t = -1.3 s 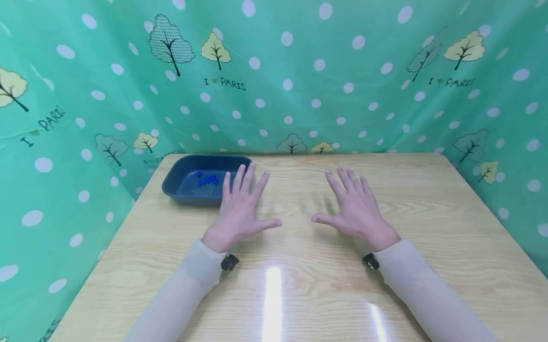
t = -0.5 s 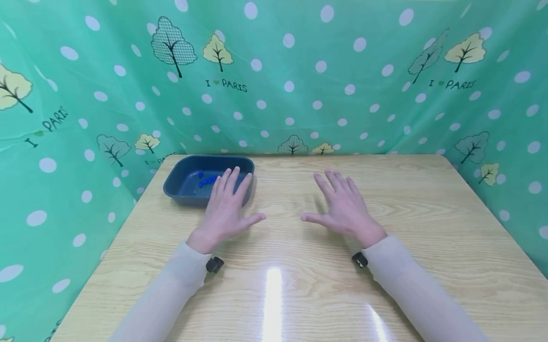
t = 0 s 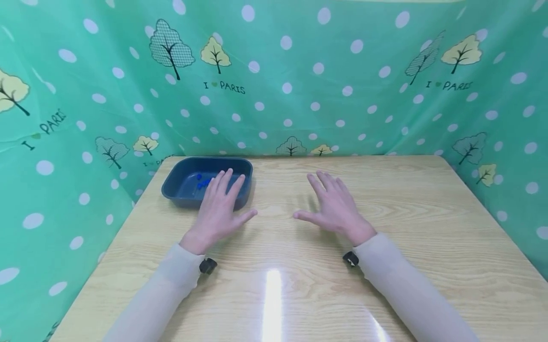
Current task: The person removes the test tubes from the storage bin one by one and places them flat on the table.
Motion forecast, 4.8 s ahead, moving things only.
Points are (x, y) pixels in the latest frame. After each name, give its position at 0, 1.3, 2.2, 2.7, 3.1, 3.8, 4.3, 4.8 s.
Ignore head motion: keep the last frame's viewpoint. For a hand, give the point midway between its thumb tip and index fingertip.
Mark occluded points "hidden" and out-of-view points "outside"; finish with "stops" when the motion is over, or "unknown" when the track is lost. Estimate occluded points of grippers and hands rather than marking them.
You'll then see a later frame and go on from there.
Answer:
left hand: (245, 195) (213, 190) (191, 185) (177, 183) (166, 182) (161, 180) stops
right hand: (300, 194) (276, 194) (259, 188) (253, 186) (249, 185) (243, 182) (238, 183) (234, 183)

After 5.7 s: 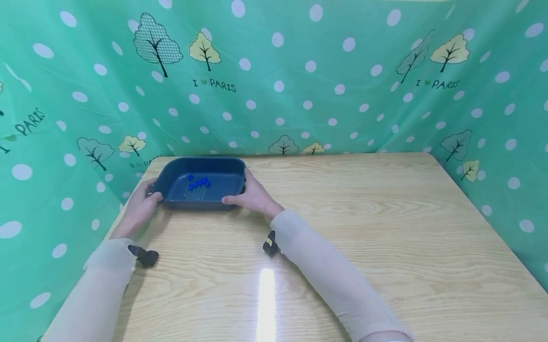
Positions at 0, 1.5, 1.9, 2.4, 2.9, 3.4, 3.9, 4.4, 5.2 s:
dark blue plastic storage bin: (200, 183) (204, 184) (206, 184) (209, 184) (212, 184) (214, 183) (215, 183) (217, 184) (220, 184)
left hand: (149, 185) (155, 187) (157, 187) (160, 187) (164, 187) (164, 188) (166, 188) (169, 188) (171, 188)
right hand: (225, 183) (235, 182) (237, 182) (240, 182) (243, 182) (244, 181) (245, 181) (248, 181) (250, 181)

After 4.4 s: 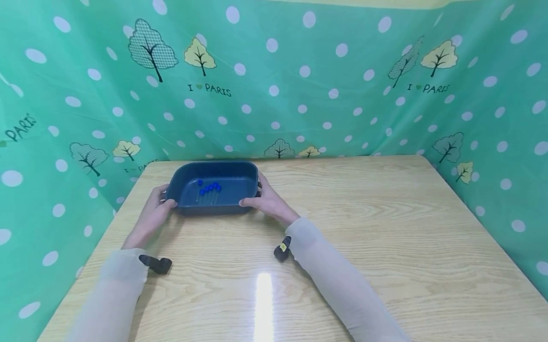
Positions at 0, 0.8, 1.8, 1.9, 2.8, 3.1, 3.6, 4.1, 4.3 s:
left hand: (164, 193) (166, 193) (167, 193) (167, 193) (169, 194) (170, 194) (171, 194) stops

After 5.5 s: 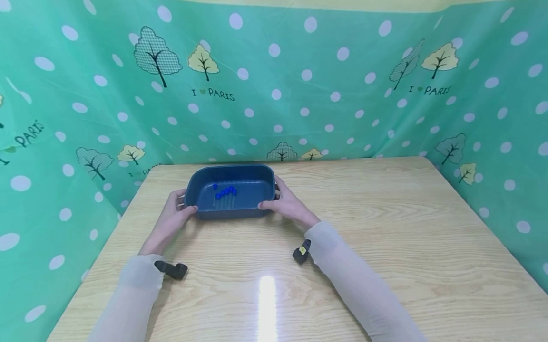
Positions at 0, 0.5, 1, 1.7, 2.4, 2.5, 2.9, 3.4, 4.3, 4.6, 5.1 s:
dark blue plastic storage bin: (230, 192) (233, 192) (235, 192) (239, 191) (242, 192) (243, 192) (245, 193) (249, 192) (254, 193) (257, 192) (260, 193)
left hand: (184, 199) (187, 199) (189, 199) (193, 199) (198, 200) (198, 200) (201, 200) (204, 199) (210, 200) (213, 200) (217, 200)
right hand: (262, 189) (265, 189) (267, 189) (271, 189) (275, 190) (275, 190) (278, 190) (281, 190) (286, 190) (289, 190) (292, 190)

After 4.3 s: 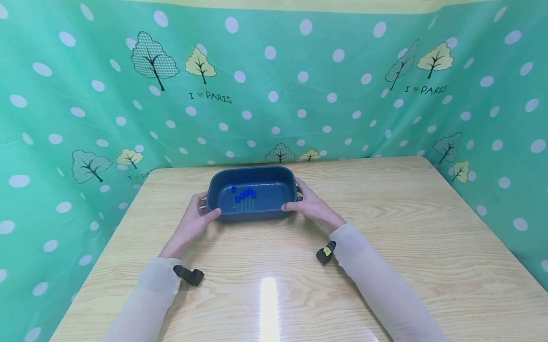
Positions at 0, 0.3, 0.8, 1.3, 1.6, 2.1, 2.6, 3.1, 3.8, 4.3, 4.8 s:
dark blue plastic storage bin: (252, 194) (255, 194) (258, 194) (261, 194) (263, 194) (267, 193) (269, 193) (271, 193) (274, 193) stops
left hand: (209, 202) (211, 202) (215, 202) (219, 202) (220, 201) (224, 201) (227, 201) (230, 201) unknown
right hand: (284, 191) (287, 191) (290, 191) (294, 191) (295, 191) (299, 191) (301, 191) (305, 191) (307, 191) (310, 191) unknown

